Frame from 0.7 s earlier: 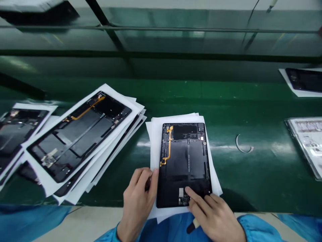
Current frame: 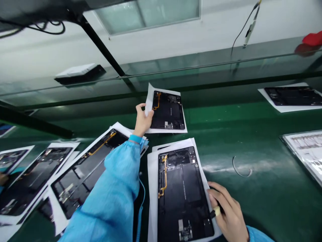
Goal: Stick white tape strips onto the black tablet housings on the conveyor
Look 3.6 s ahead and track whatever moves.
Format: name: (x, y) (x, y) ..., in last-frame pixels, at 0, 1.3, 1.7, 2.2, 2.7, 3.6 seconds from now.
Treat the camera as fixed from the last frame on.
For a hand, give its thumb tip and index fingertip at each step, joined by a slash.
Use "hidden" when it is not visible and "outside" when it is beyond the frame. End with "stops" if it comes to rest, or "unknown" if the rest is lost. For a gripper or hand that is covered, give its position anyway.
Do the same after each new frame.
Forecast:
black tablet housing on white sheet: (167, 111) (153, 109) stops
black tweezers with cream band: (215, 212) (214, 166) (214, 167) (214, 166) (210, 167) (217, 166)
left hand: (152, 112)/(146, 106) (164, 128)/(160, 123) (191, 160)/(193, 156) (188, 165)/(188, 168) stops
right hand: (215, 198)/(207, 193) (204, 166)/(203, 166) (203, 166)/(201, 165) (203, 166)/(201, 165) (199, 167)/(198, 166) (207, 164)/(206, 166)

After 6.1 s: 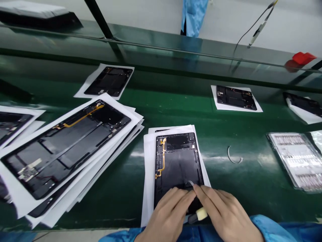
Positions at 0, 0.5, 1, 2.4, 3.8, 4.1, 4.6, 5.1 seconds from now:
black tweezers with cream band: (200, 214) (199, 194) (248, 163) (200, 204) (190, 212) stops
curled white tape backing strip: (191, 184) (192, 186) (235, 140) (244, 153) stops
left hand: (180, 202)/(197, 195) (171, 218)/(181, 204) (175, 217)/(190, 214) (182, 147)/(181, 149) stops
right hand: (211, 204)/(195, 188) (209, 183)/(191, 178) (243, 160)/(234, 151) (204, 198)/(190, 185) (195, 201)/(182, 190) (193, 202)/(182, 191) (194, 198)/(182, 192) (194, 199)/(182, 192)

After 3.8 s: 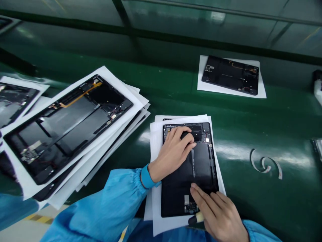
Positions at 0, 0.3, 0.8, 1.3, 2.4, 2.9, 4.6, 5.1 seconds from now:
black tablet housing on white sheet: (190, 168) (190, 168) (190, 168) (190, 168) (190, 168) (189, 171) (99, 47) (99, 47)
black tablet housing on white sheet: (230, 75) (230, 75) (230, 75) (230, 75) (230, 75) (230, 75) (192, 56) (195, 153)
black tweezers with cream band: (197, 218) (198, 219) (198, 219) (198, 220) (198, 163) (219, 161) (224, 159) (239, 153)
left hand: (192, 143)/(192, 146) (192, 143)/(191, 145) (193, 143)/(192, 145) (192, 143)/(191, 146) (165, 143)/(164, 143) (157, 176)/(156, 180) (170, 50)/(169, 54) (182, 198)/(184, 173)
right hand: (203, 206)/(190, 189) (201, 207)/(189, 190) (203, 205)/(189, 191) (203, 204)/(189, 191) (208, 162)/(191, 148) (217, 158)/(213, 151) (220, 158)/(214, 152) (218, 146)/(212, 146)

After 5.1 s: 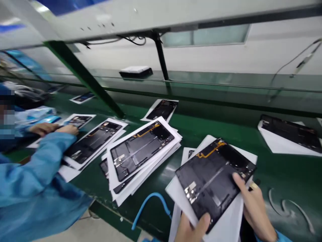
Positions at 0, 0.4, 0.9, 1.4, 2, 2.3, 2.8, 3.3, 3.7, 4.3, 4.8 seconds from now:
black tablet housing on white sheet: (214, 182) (207, 202) stops
black tweezers with cream band: (253, 186) (253, 187) (255, 206) (257, 206) (253, 203) (252, 206) (226, 185) (216, 178) (217, 183) (217, 179) (212, 176)
right hand: (233, 176)/(229, 180) (238, 181)/(245, 194) (239, 196)/(238, 198) (239, 195)/(239, 197) (237, 193)/(235, 195) (238, 196)/(235, 196) (229, 186)/(222, 181) (214, 183)/(215, 177) (219, 187)/(215, 184) (215, 181)/(215, 176) (217, 181)/(213, 178)

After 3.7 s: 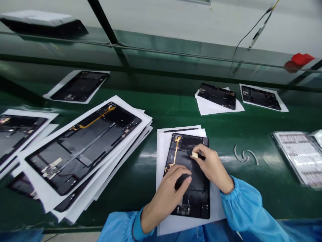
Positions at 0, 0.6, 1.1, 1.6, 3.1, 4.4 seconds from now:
black tweezers with cream band: (195, 155) (194, 150) (190, 149) (209, 230) (266, 167) (197, 155)
curled white tape backing strip: hidden hidden hidden (192, 182) (245, 141) (241, 137)
left hand: (188, 177)/(191, 177) (188, 180)/(192, 180) (189, 180)/(194, 179) (194, 186)/(195, 195) unknown
right hand: (197, 157)/(193, 155) (193, 153)/(193, 149) (195, 152)/(191, 151) (204, 209)/(193, 201) (258, 162)/(253, 151) (198, 154)/(191, 154)

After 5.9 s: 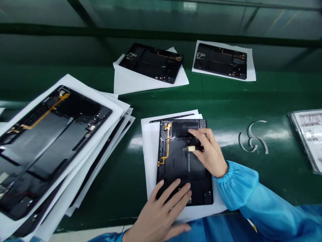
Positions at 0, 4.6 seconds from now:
black tablet housing on white sheet: (151, 63) (174, 172)
left hand: (191, 226)/(191, 194) (191, 140)/(197, 133)

